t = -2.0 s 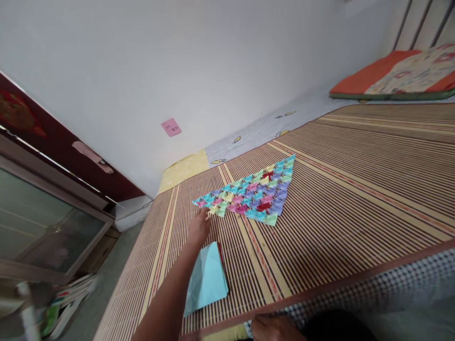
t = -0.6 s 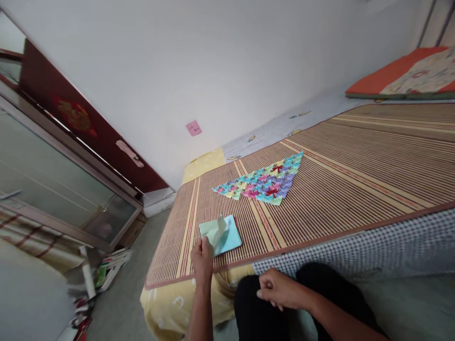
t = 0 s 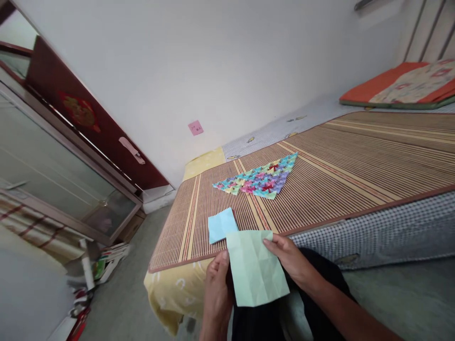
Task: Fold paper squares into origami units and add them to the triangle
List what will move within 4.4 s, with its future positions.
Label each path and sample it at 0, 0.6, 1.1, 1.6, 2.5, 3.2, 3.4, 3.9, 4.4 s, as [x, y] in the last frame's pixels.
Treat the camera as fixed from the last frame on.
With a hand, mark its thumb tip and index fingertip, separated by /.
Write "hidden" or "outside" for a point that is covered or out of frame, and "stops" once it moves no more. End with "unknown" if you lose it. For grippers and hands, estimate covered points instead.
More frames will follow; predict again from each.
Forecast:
pale green paper squares: [256, 267] [258, 276] [260, 278] [259, 278] [258, 277] [264, 280] [265, 280] [261, 282] [265, 278]
left hand: [230, 251]/[238, 252] [236, 260]/[241, 258] [232, 260]/[240, 255] [230, 257]/[245, 254] [231, 258]/[245, 254] [245, 264]/[246, 262] [244, 261]/[247, 261] [246, 265]/[244, 260] [237, 267]/[251, 270]
right hand: [262, 238]/[255, 242] [262, 247]/[253, 249] [261, 249]/[254, 249] [262, 249]/[255, 250] [262, 251]/[256, 250] [261, 253]/[255, 252] [261, 253]/[254, 253] [257, 259]/[249, 263] [265, 251]/[260, 249]

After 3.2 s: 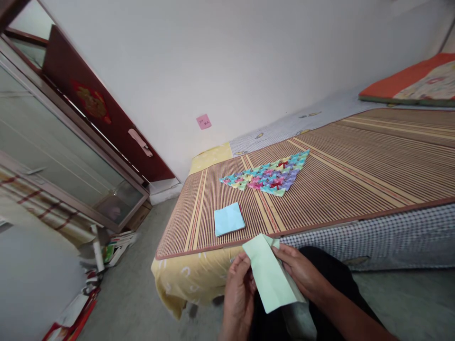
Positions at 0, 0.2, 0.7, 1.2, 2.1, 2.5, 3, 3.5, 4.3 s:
pale green paper squares: [270, 274] [272, 274] [268, 276] [273, 273] [256, 255] [262, 248] [253, 231] [284, 246] [231, 210]
light blue paper square: hidden hidden hidden hidden hidden [284, 255] hidden hidden [274, 253]
left hand: [252, 256]/[253, 255] [252, 254]/[253, 254] [253, 257]/[250, 254] [244, 259]/[258, 263] [247, 254]/[245, 250] [256, 254]/[253, 245] [240, 233]/[238, 229] [271, 246]/[273, 245] [226, 222]/[231, 220]
right hand: [268, 248]/[262, 247] [268, 248]/[260, 247] [264, 253]/[255, 256] [273, 246]/[266, 244] [278, 255]/[271, 256] [272, 259]/[268, 258] [284, 240]/[270, 242] [288, 242]/[278, 245] [286, 233]/[279, 244]

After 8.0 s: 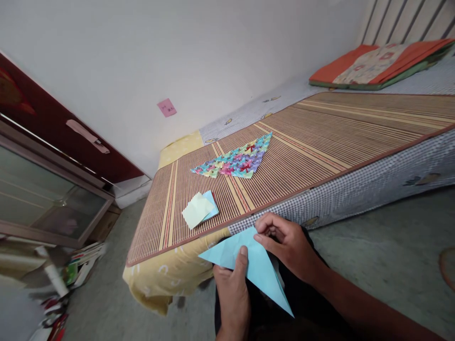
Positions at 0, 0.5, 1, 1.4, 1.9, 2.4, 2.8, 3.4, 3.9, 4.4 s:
left hand: [244, 246]/[245, 242] [245, 246]/[250, 251] [249, 249]/[249, 251] [249, 246]/[249, 244] [248, 245]/[246, 240] [247, 243]/[240, 232] [245, 241]/[234, 228] [246, 242]/[237, 229] [243, 241]/[234, 229] [246, 242]/[243, 233]
right hand: [256, 234]/[262, 235] [255, 237]/[261, 240] [255, 240]/[265, 246] [255, 239]/[265, 245] [256, 236]/[263, 242] [257, 239]/[265, 244] [257, 238]/[264, 243] [257, 239]/[264, 241] [256, 238]/[258, 230] [253, 232]/[263, 244]

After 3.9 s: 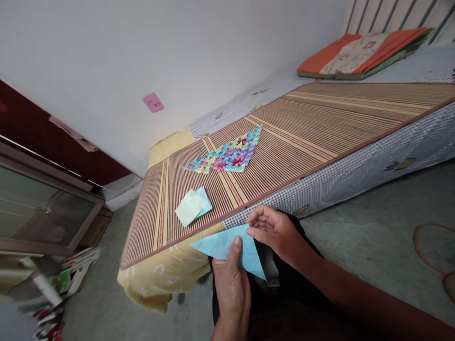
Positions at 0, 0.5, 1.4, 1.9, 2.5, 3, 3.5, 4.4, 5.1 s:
light blue paper square: [236, 247] [241, 246] [241, 239] [227, 233] [227, 232] [225, 226] [223, 231] hidden [220, 236]
left hand: [236, 235]/[227, 224] [239, 236]/[236, 228] [220, 238]/[222, 239] [224, 230]/[223, 229] [224, 227]/[222, 227] [231, 228]/[229, 223] [235, 230]/[231, 233] unknown
right hand: [248, 231]/[250, 223] [245, 226]/[255, 236] [248, 216]/[255, 225] [239, 248]/[247, 251] [250, 238]/[237, 241] [243, 225]/[257, 235] [242, 227]/[253, 237] unknown

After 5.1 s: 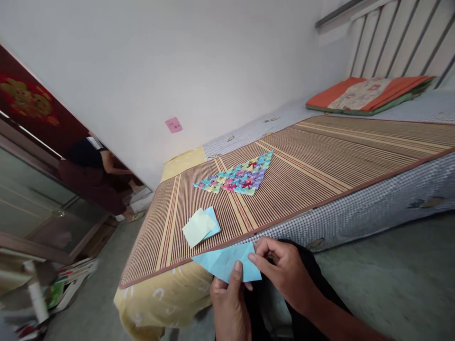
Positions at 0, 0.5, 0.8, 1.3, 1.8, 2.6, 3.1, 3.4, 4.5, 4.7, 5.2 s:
light blue paper square: [232, 262] [233, 264] [234, 265] [241, 254] [234, 256] [237, 250] [244, 249] [242, 251] [244, 258] [247, 260] [248, 265]
left hand: [241, 260]/[242, 273] [244, 260]/[243, 265] [246, 262]/[244, 266] [247, 264]/[248, 269] [244, 257]/[242, 258] [243, 255]/[242, 255] [238, 265]/[245, 255] [234, 279]/[243, 259] [245, 245]/[244, 246] [247, 245]/[245, 247] [249, 248]/[249, 252]
right hand: [250, 253]/[262, 265] [251, 255]/[256, 247] [249, 256]/[256, 262] [256, 246]/[264, 258] [247, 258]/[253, 264] [256, 244]/[259, 251] [254, 257]/[256, 262] [252, 254]/[263, 264] [251, 249]/[257, 258] [254, 247]/[259, 259] [256, 252]/[263, 263]

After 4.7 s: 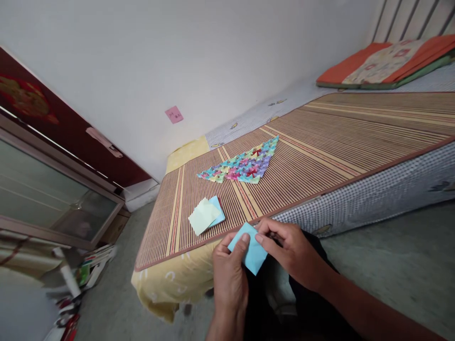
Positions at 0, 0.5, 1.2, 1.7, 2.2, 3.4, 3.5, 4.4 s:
light blue paper square: [250, 247] [251, 251] [252, 253] [250, 248] [244, 245] [259, 253] [261, 254] [253, 253]
left hand: [249, 233]/[248, 234] [252, 236]/[251, 239] [250, 236]/[246, 242] [248, 234]/[247, 242] [241, 230]/[237, 237] [257, 238]/[253, 248] [258, 238]/[254, 249] [247, 236]/[246, 248]
right hand: [256, 234]/[262, 246] [259, 239]/[266, 250] [257, 237]/[260, 234] [249, 248]/[249, 248] [246, 268]/[254, 276] [258, 240]/[277, 256] [261, 238]/[280, 255] [261, 257]/[276, 272]

